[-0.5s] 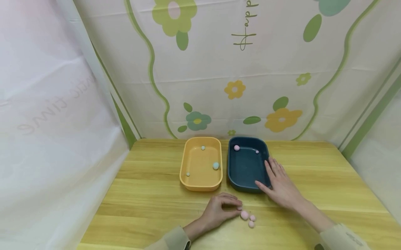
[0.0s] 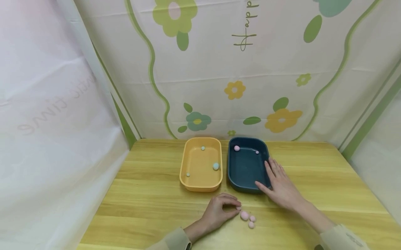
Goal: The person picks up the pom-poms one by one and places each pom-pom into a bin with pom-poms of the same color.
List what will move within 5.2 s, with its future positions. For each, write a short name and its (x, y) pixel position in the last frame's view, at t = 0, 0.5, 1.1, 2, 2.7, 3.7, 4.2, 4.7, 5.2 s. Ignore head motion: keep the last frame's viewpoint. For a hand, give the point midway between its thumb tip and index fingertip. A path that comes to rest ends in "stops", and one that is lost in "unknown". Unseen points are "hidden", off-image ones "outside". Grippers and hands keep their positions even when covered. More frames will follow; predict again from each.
small pink pom-pom: (239, 208) (237, 206) (241, 200) (242, 179) (247, 171) (253, 158) (253, 173) stops
left hand: (241, 212) (240, 208) (242, 202) (241, 181) (246, 173) (252, 158) (250, 155) (249, 165) (247, 185)

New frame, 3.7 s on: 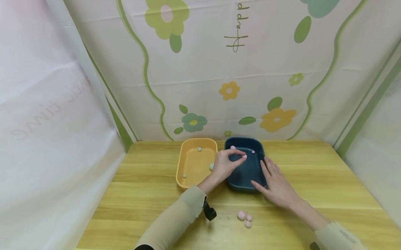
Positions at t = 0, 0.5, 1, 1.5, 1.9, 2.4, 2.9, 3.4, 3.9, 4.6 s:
small pink pom-pom: (244, 157) (244, 174) stops
left hand: (247, 157) (246, 155) (245, 165) (243, 185) (238, 196) (242, 209) (243, 210) (244, 215) stops

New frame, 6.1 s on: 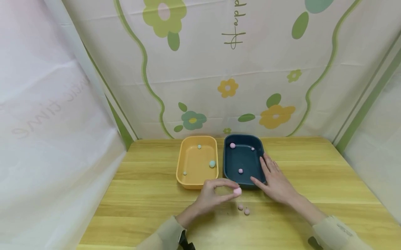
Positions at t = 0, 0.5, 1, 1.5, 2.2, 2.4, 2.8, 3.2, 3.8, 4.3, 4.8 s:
large pink pom-pom: (237, 191) (235, 167) (238, 156) (240, 151) (229, 160) stops
left hand: (239, 193) (237, 168) (241, 157) (243, 152) (244, 163) (245, 169) (243, 184) (243, 196) (244, 209) stops

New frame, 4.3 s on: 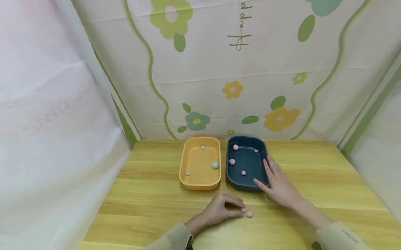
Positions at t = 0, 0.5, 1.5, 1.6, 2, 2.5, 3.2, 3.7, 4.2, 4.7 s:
small pink pom-pom: (243, 210) (243, 211) (239, 207) (239, 206) (240, 192) (242, 178) (245, 169) (245, 160) (236, 161) (236, 161)
left hand: (247, 213) (247, 214) (241, 210) (241, 209) (242, 195) (244, 181) (247, 170) (248, 162) (246, 158) (244, 166)

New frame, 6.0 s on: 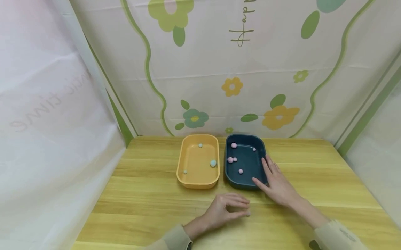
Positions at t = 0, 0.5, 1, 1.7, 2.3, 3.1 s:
small pink pom-pom: (247, 212) (248, 213) (247, 213) (244, 212) (243, 199) (247, 167)
left hand: (250, 213) (251, 217) (250, 217) (247, 214) (245, 201) (249, 169)

